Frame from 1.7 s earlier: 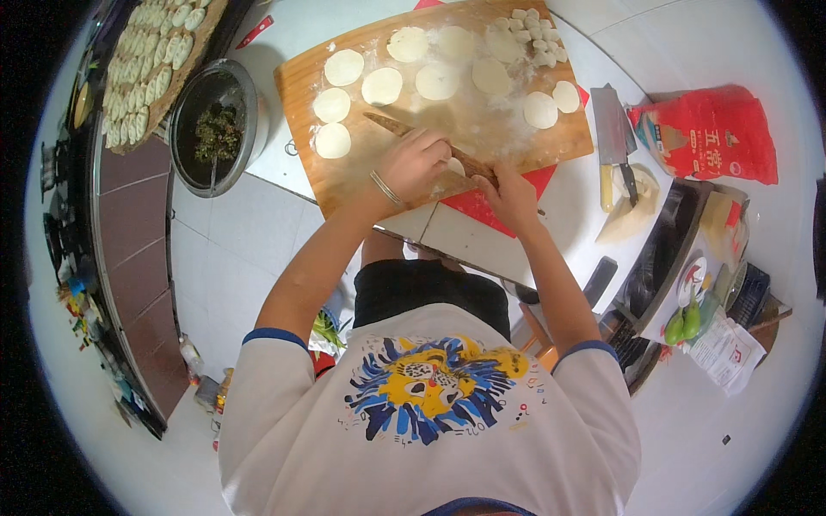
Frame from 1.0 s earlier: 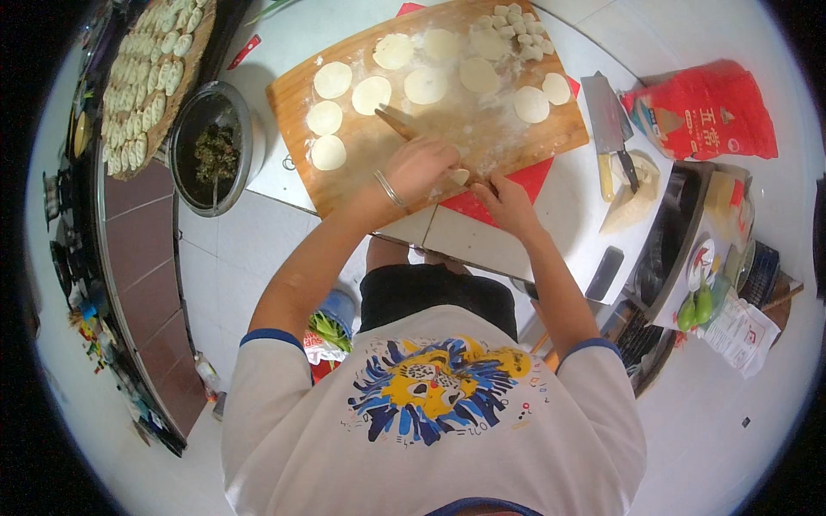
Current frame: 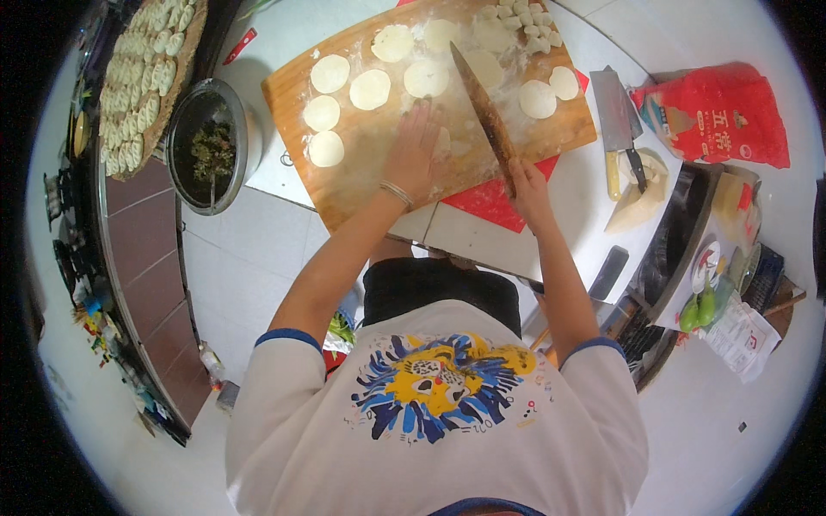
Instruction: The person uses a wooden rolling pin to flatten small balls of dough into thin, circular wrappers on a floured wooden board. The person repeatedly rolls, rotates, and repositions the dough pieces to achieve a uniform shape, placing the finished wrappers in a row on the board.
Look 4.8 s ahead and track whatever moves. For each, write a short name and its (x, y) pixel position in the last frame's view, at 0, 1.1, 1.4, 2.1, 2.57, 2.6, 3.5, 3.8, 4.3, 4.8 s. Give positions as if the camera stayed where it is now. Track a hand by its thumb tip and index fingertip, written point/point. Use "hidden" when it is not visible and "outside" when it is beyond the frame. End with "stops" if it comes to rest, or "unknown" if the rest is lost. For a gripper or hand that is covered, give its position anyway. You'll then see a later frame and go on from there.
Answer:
tapered wooden rolling pin: (492, 126) (454, 159) (457, 149) (463, 169) (470, 140) (471, 139) (521, 137) (550, 155) (527, 142) (450, 120)
round dough wrapper: (434, 142) (437, 165) (441, 143) (453, 167) (378, 149) (369, 154) (354, 179) stops
small dough piece: hidden hidden hidden hidden hidden hidden hidden hidden (459, 131) (439, 162)
left hand: (447, 162)/(442, 116) (412, 151)/(398, 112) (417, 136)/(398, 99) (444, 161)/(443, 155) (372, 165)/(378, 158) (366, 174)/(374, 166) (464, 110)/(466, 79) (535, 58)/(531, 42) (461, 137)/(462, 121) (440, 169)/(443, 155)
right hand: (510, 158)/(505, 176) (475, 162)/(487, 126) (480, 171)/(491, 151) (485, 191)/(500, 173) (491, 165)/(489, 186) (492, 165)/(489, 186) (531, 172)/(521, 187) (552, 187)/(537, 198) (528, 179)/(521, 186) (460, 165)/(467, 146)

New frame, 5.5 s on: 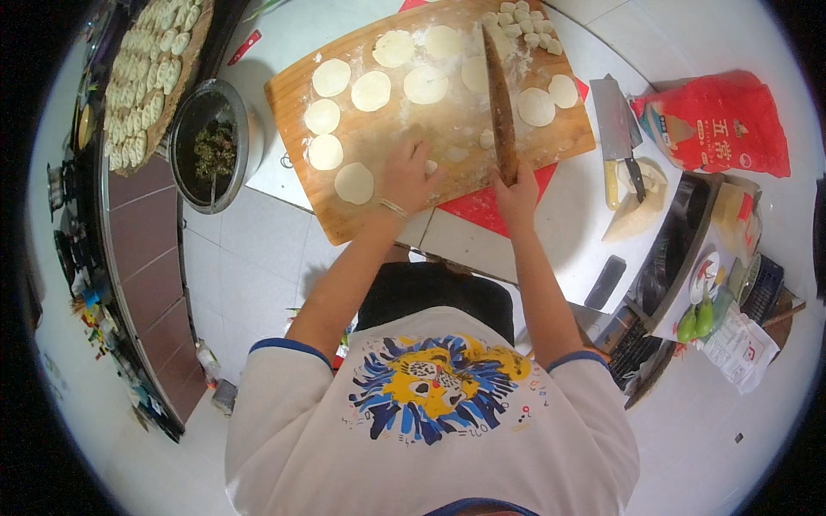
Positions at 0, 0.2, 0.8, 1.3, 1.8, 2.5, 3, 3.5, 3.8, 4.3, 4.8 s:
tapered wooden rolling pin: (502, 116) (496, 122) (528, 136) (521, 140) (529, 137) (478, 108) (448, 173) (451, 137) (450, 155) (469, 138) (489, 140)
small dough piece: (430, 166) (430, 166) hidden hidden (426, 168) (427, 168) (443, 163) (444, 150) (441, 159) (464, 164) (447, 160)
small dough piece: (487, 138) (487, 138) (487, 137) (478, 141) (486, 140) (502, 109) stops
left hand: (439, 162)/(429, 140) (461, 140)/(441, 103) (479, 146)/(486, 123) (473, 152)/(476, 133) (504, 129)/(504, 92) (425, 181)/(427, 156) (409, 160)/(395, 125) (419, 133)/(403, 96) (417, 145)/(400, 110) (456, 158)/(458, 157) (435, 156)/(430, 150)
right hand: (493, 168)/(505, 160) (487, 175)/(500, 165) (512, 189)/(524, 183) (507, 193)/(518, 187) (513, 191)/(523, 186) (477, 147)/(486, 136) (477, 182)/(483, 160) (479, 137)/(493, 104) (478, 174)/(488, 159) (486, 188)/(495, 187) (507, 179)/(523, 167)

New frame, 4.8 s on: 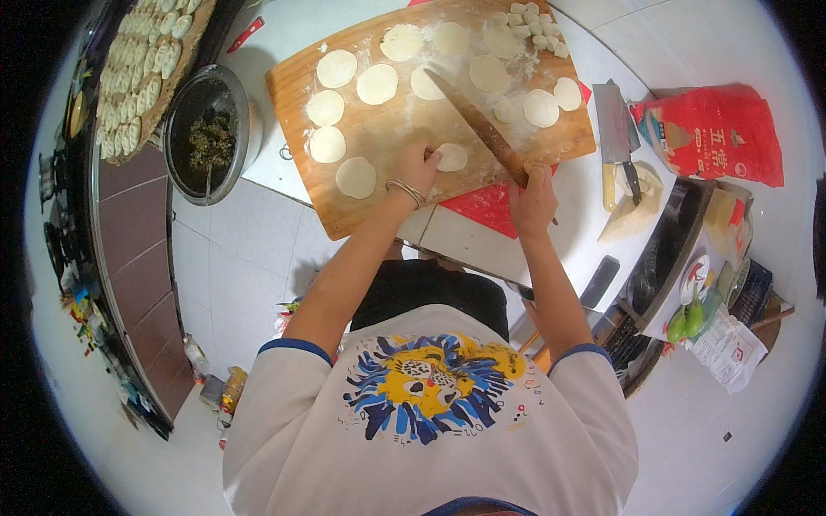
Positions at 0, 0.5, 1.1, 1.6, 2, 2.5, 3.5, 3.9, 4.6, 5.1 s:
tapered wooden rolling pin: (493, 139) (458, 151) (451, 149) (477, 143) (508, 153) (514, 154) (460, 170) (457, 153) (504, 132) (512, 149)
small dough piece: (450, 157) (446, 159) (443, 157) (452, 142) (459, 142) (461, 154) (450, 160) stops
left hand: (438, 153)/(433, 147) (422, 147)/(411, 108) (417, 139)/(407, 101) (428, 147)/(425, 122) (451, 141)/(457, 120) (456, 143)/(455, 134) (419, 158)/(408, 117) (422, 145)/(407, 105) (446, 148)/(447, 125) (442, 152)/(443, 144)
right hand: (509, 179)/(526, 167) (481, 151)/(499, 117) (476, 147)/(488, 115) (498, 180)/(510, 162) (516, 198)/(528, 189) (519, 201)/(529, 195) (487, 175)/(498, 154) (483, 159)/(495, 125) (516, 171)/(529, 166) (519, 192)/(524, 190)

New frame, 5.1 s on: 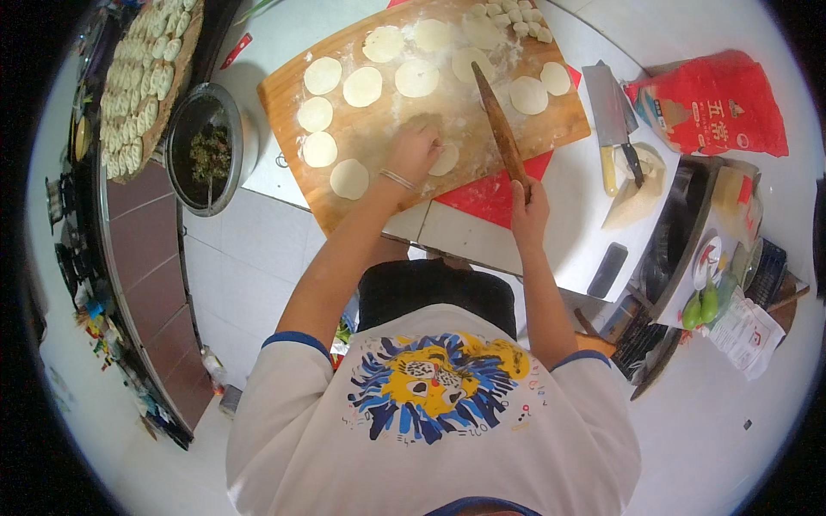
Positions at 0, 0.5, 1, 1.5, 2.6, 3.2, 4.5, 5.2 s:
tapered wooden rolling pin: (505, 139) (513, 134) (515, 139) (486, 135) (503, 124) (479, 134) (473, 141) (513, 125)
small dough piece: (440, 156) (371, 132) stops
small dough piece: (493, 100) (493, 100) (471, 144) (481, 140) (502, 129) (467, 141) (469, 131) (471, 157)
left hand: (434, 149)/(435, 140) (375, 119)/(375, 103) (479, 156)/(483, 134) (450, 122)/(441, 84) (483, 127)/(486, 118) (440, 118)/(430, 83) (441, 141)/(428, 104) (467, 174)/(472, 151)
right hand: (515, 183)/(520, 180) (520, 180)/(525, 178) (525, 183)/(535, 176) (513, 136)/(530, 109) (509, 167)/(512, 167) (504, 134)/(517, 109) (500, 162)/(507, 132) (528, 175)/(530, 170)

